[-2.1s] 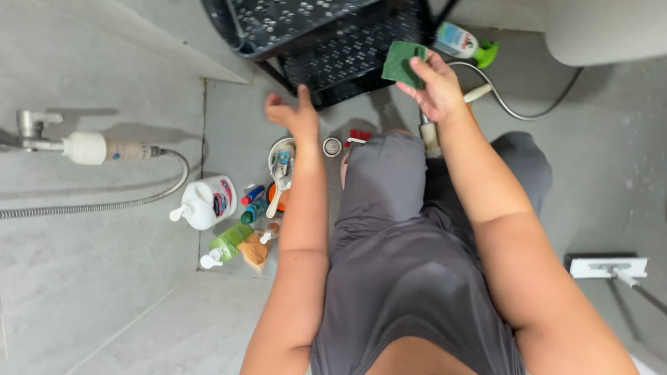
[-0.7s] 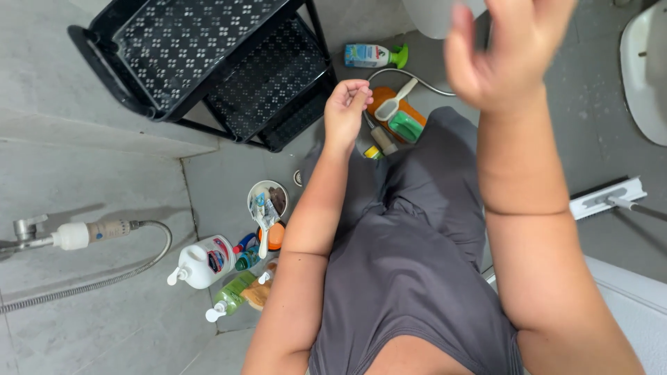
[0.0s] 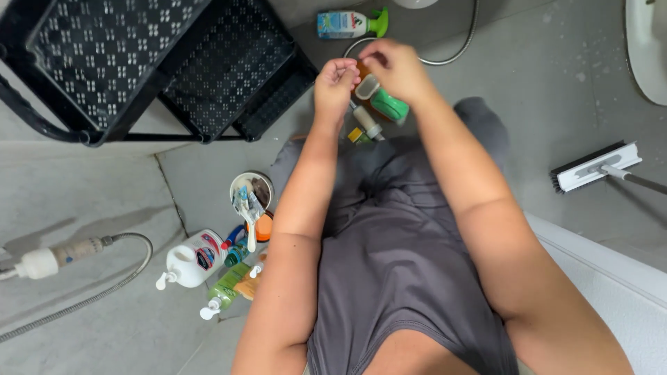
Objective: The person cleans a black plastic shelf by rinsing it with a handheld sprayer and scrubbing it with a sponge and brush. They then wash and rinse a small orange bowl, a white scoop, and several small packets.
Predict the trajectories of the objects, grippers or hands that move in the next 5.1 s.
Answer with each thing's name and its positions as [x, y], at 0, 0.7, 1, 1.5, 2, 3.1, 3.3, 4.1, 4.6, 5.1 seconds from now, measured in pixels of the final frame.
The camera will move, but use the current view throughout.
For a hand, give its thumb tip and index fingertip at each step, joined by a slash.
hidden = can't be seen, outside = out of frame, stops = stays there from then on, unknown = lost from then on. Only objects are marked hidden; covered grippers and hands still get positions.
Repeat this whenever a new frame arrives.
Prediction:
white handheld sprayer with hose: [368, 123] [385, 118] [390, 117] [398, 115] [419, 35] [467, 71] [459, 78] [416, 59] [395, 55] [382, 50]
left hand: [353, 67]/[355, 62] [375, 48]/[374, 45] [370, 50]/[372, 47] [384, 51]/[383, 48] [402, 49]/[394, 45] [488, 81]/[460, 61] [488, 82]/[463, 62] [358, 62]/[367, 55] [342, 53]/[337, 47] [325, 72]/[322, 67]
right hand: [371, 60]/[370, 54] [367, 101]/[367, 85] [367, 100]/[370, 87] [365, 91]/[368, 81] [412, 35]/[403, 41] [448, 85]/[449, 77] [439, 89]/[433, 80] [403, 75]/[414, 62] [392, 66]/[400, 55] [387, 61]/[392, 45]

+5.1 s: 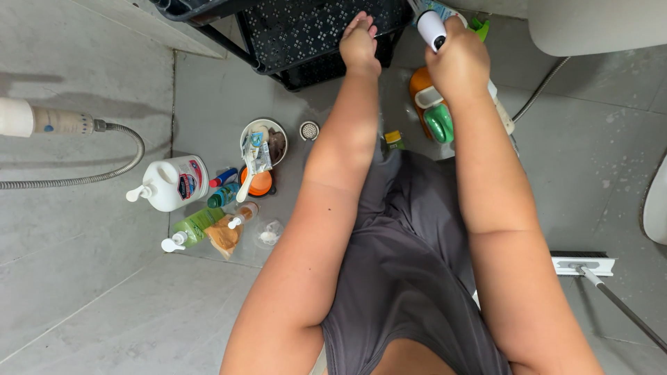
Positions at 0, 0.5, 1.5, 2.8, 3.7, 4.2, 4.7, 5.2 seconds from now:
black plastic tiered shelf: [297, 37] [297, 37] [297, 37] [297, 37] [313, 30] [311, 32] [315, 50] [315, 50]
white handheld sprayer with hose: [434, 31] [434, 30] [365, 38] [321, 59] [377, 39] [429, 14] [397, 65] [375, 89]
left hand: [367, 20]/[366, 13] [361, 19]/[364, 11] [267, 55]/[259, 47] [242, 65]/[238, 61] [295, 32]/[306, 27] [310, 35]/[329, 42] [311, 91]/[315, 90] [309, 98]/[315, 96]
right hand: [432, 45]/[446, 32] [433, 46]/[445, 30] [359, 50]/[370, 41] [321, 68]/[328, 58] [374, 48]/[382, 38] [425, 28]/[436, 16] [403, 79]/[406, 65] [385, 96]/[385, 86]

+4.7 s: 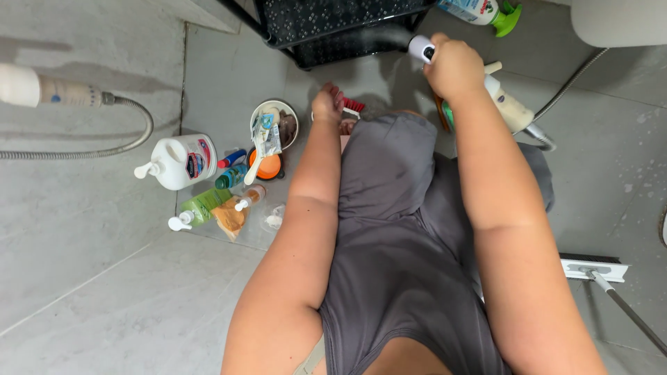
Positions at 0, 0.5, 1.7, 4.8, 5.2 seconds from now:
black plastic tiered shelf: [339, 27] [339, 27] [339, 27] outside outside
white handheld sprayer with hose: [423, 50] [398, 74] [424, 45] hidden outside
left hand: [328, 79]/[332, 78] [327, 85]/[332, 84] [355, 72]/[357, 64] outside outside
right hand: [428, 65]/[433, 51] [408, 82]/[409, 72] [422, 56]/[434, 49] unknown

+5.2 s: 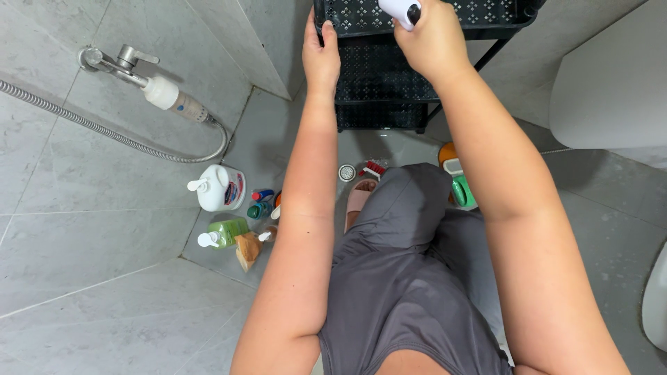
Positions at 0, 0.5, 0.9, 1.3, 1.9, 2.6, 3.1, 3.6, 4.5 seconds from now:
black plastic tiered shelf: [394, 60] [391, 58] [396, 56] [403, 55] [408, 32] [395, 48] [393, 58] [398, 38] [414, 34]
white handheld sprayer with hose: [401, 10] [390, 28] [441, 6] [468, 6] outside outside outside outside [525, 10]
left hand: [326, 24]/[318, 3] [327, 23]/[319, 2] [328, 22]/[319, 1] [330, 15]/outside [471, 21]/[456, 19] outside outside outside outside
right hand: [397, 17]/[404, 9] [390, 40]/[400, 33] [439, 15]/[442, 4] [470, 23]/[478, 6] outside [413, 12]/outside [361, 6]/outside outside [502, 19]/[520, 3]

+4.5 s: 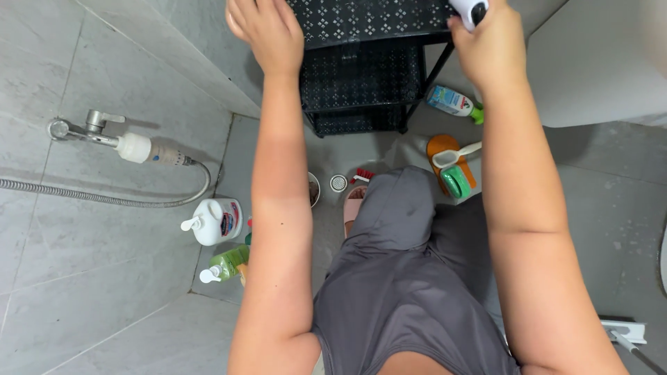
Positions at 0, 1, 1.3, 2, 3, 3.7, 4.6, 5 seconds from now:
black plastic tiered shelf: [365, 57] [351, 82] [351, 82] [351, 82] [351, 82] [352, 99] [322, 97] [331, 96]
white handheld sprayer with hose: [470, 10] [409, 127] [411, 126] [419, 107] [409, 121] [394, 139] [465, 105] [500, 112]
left hand: outside [415, 140]/[426, 141] [418, 142]/[423, 131] [419, 126]/[425, 120] [372, 105]/[372, 97] [334, 110]/[339, 112] [317, 114]/[325, 104] [321, 131]/[329, 121]
right hand: [450, 23]/[465, 4] [399, 83]/[392, 94] [388, 88]/[385, 93] [422, 112]/[409, 122] [419, 137]/[412, 112] [406, 150]/[394, 132] [475, 114]/[472, 107] [506, 101]/[498, 105]

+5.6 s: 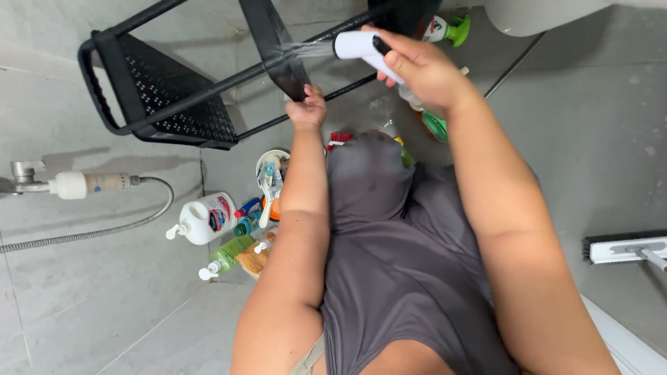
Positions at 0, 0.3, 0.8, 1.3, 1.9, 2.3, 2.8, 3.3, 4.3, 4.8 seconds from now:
black plastic tiered shelf: [261, 63] [279, 65] [284, 74] [296, 77] [302, 86] [297, 82] [299, 81] [288, 86] [277, 89] [277, 92]
white handheld sprayer with hose: [365, 49] [318, 68] [308, 71] [300, 94] [309, 64] [350, 58] [353, 54] [348, 93] [313, 116] [313, 121]
left hand: [294, 89]/[305, 85] [305, 92]/[313, 86] [303, 95]/[315, 89] [304, 105]/[313, 97] [307, 113]/[317, 112] [300, 118]/[275, 131] [312, 79]/[292, 80] [280, 56]/[265, 62] [261, 60]/[255, 67] [268, 60]/[260, 65]
right hand: [384, 56]/[369, 28] [337, 82]/[321, 52] [332, 81]/[307, 55] [317, 98]/[299, 82] [324, 72]/[312, 50] [362, 62]/[354, 47] [365, 60]/[356, 41] [369, 96]/[352, 77] [328, 124]/[313, 108] [327, 127]/[313, 114]

